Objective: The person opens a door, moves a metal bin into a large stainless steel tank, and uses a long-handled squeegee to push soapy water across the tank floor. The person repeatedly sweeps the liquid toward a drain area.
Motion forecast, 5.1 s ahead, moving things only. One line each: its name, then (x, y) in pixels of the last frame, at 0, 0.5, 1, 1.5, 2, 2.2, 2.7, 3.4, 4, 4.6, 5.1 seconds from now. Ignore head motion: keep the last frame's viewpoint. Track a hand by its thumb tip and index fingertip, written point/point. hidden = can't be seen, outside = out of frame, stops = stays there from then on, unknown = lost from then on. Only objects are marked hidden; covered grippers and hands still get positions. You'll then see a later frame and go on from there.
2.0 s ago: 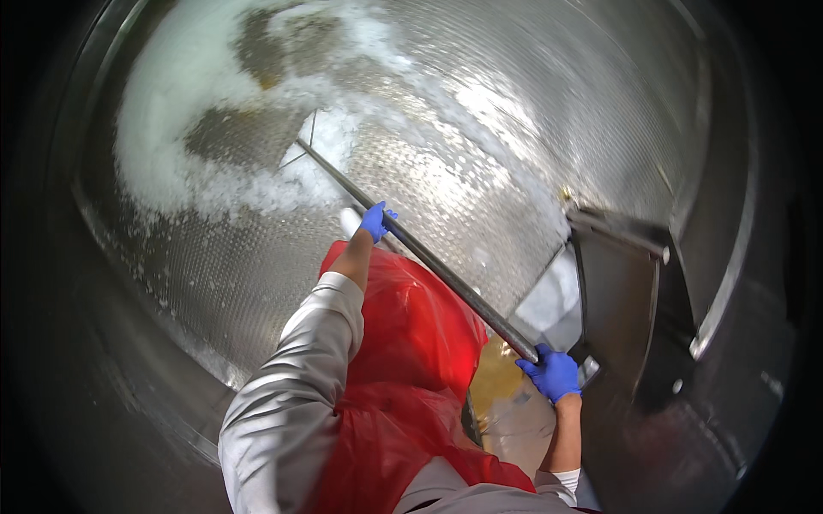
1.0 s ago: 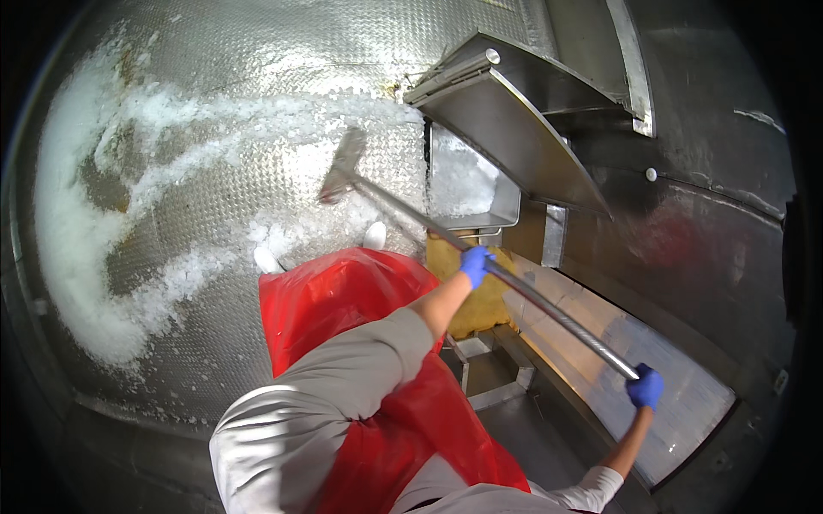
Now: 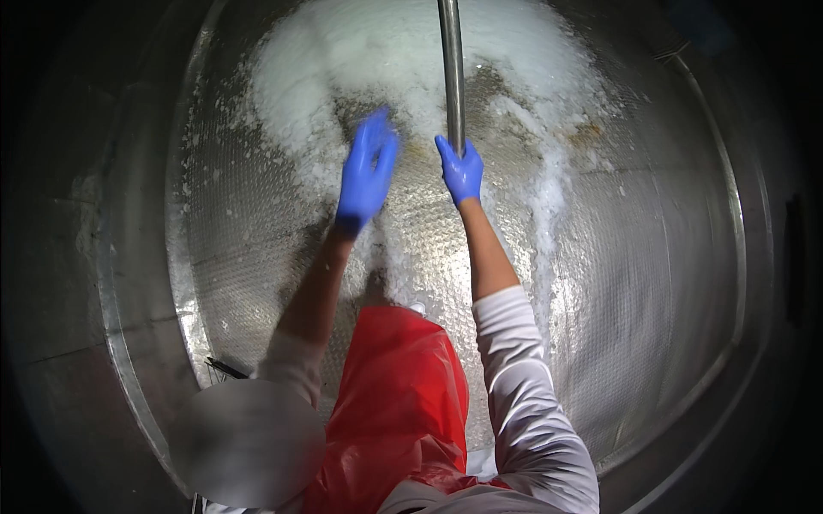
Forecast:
long-handled metal squeegee: (451, 51) (411, 137) (424, 182) (429, 287) (409, 160) (406, 94) (422, 137) (470, 245) (499, 429) outside (466, 478)
left hand: (387, 154)/(375, 125) (302, 448)/(306, 450) (369, 283)/(370, 278) (441, 308)/(436, 317) (441, 189)/(437, 193) (396, 89)/(382, 82) (310, 382)/(311, 385) (448, 264)/(441, 262) (497, 382)/(493, 382) outside (472, 472)/(470, 474)
right hand: (434, 143)/(443, 153) (420, 228)/(429, 240) (445, 295)/(454, 304) (444, 459)/(451, 460) (444, 353)/(452, 356) (428, 229)/(442, 236) (424, 217)/(432, 230) (485, 370)/(494, 376) outside outside outside

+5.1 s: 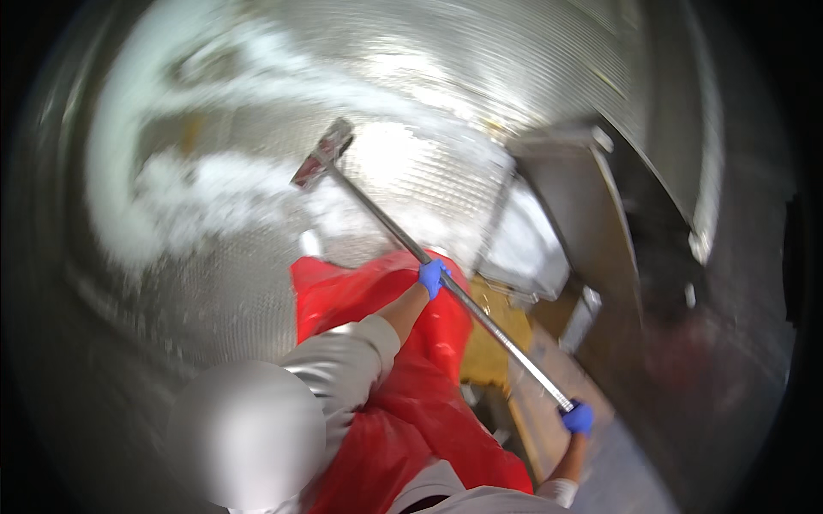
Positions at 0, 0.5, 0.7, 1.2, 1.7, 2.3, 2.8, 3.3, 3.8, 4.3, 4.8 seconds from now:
long-handled metal squeegee: (435, 270) (191, 227) (154, 207) (180, 195) (347, 209) (588, 313) (542, 342) (316, 293) (423, 316) (594, 346) (550, 338)
left hand: (441, 259)/(441, 262) (202, 214)/(204, 217) (176, 202)/(178, 206) (211, 185)/(217, 188) (327, 180)/(330, 183) (563, 272)/(564, 276) (533, 314)/(535, 319) (282, 263)/(287, 266) (381, 276)/(386, 281) (567, 308)/(569, 311) (518, 301)/(525, 304)
right hand: (560, 409)/(567, 408) (270, 278)/(287, 268) (177, 229)/(195, 223) (225, 209)/(247, 204) (482, 297)/(487, 282) (674, 408)/(663, 417) (651, 448)/(637, 456) (390, 325)/(396, 327) (555, 360)/(554, 365) (695, 417)/(688, 426) (674, 401)/(668, 406)

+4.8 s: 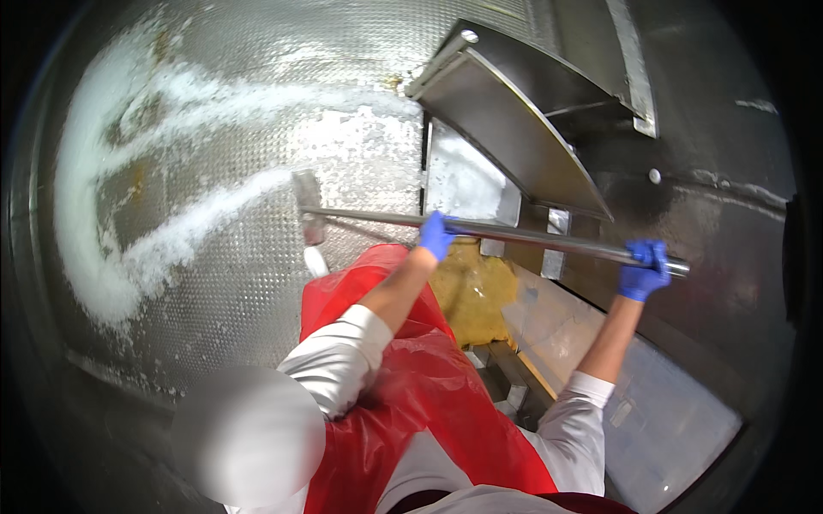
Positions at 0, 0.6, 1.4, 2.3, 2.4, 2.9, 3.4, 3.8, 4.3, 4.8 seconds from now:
long-handled metal squeegee: (469, 229) (173, 221) (396, 174) (485, 206) (400, 208) (256, 234) (125, 253) (47, 299) (61, 280) (86, 256)
left hand: (437, 214)/(446, 215) (184, 213)/(188, 216) (359, 170)/(366, 176) (436, 190)/(438, 191) (361, 193)/(365, 193) (270, 216)/(271, 218) (135, 233)/(138, 236) (32, 304)/(33, 317) (264, 287)/(272, 282) (257, 295)/(266, 284)
right hand: (656, 250)/(653, 261) (192, 191)/(194, 188) (572, 160)/(573, 167) (659, 250)/(657, 253) (606, 249)/(593, 229) (383, 248)/(388, 227) (249, 185)/(250, 174) (80, 271)/(83, 258) (80, 267)/(84, 256) (103, 236)/(110, 224)

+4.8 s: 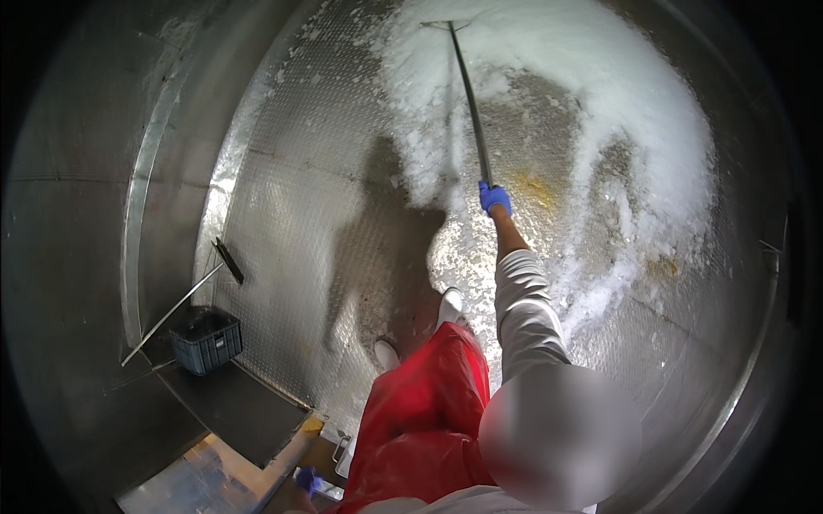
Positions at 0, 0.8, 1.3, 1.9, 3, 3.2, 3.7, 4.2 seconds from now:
long-handled metal squeegee: (472, 109) (477, 306) (454, 418) (394, 500) (358, 496) (360, 464) (348, 324) (410, 341)
left hand: (312, 458)/(320, 462) (399, 342)/(402, 331) (467, 402)/(463, 391) (417, 464)/(413, 461) (369, 481)/(367, 483) (374, 453)/(370, 453) (367, 300)/(362, 290) (425, 351)/(421, 349)
right hand: (480, 181)/(491, 193) (440, 410)/(446, 414) (393, 496)/(395, 499) outside outside outside (328, 440)/(340, 437) (390, 425)/(399, 426)

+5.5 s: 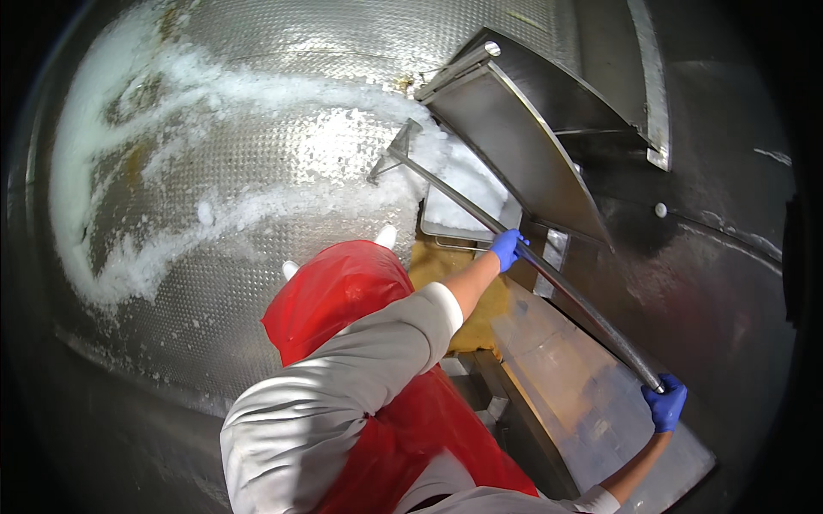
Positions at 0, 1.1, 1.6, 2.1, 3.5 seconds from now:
long-handled metal squeegee: (517, 245) (129, 299) (195, 280) (355, 253) (280, 272)
left hand: (515, 230)/(517, 232) (147, 284)/(151, 284) (205, 264)/(208, 267) (340, 229)/(344, 237) (241, 261)/(249, 262)
right hand: (645, 389)/(656, 380) (149, 306)/(160, 294) (247, 304)/(254, 288) (496, 269)/(494, 282) (316, 260)/(322, 267)

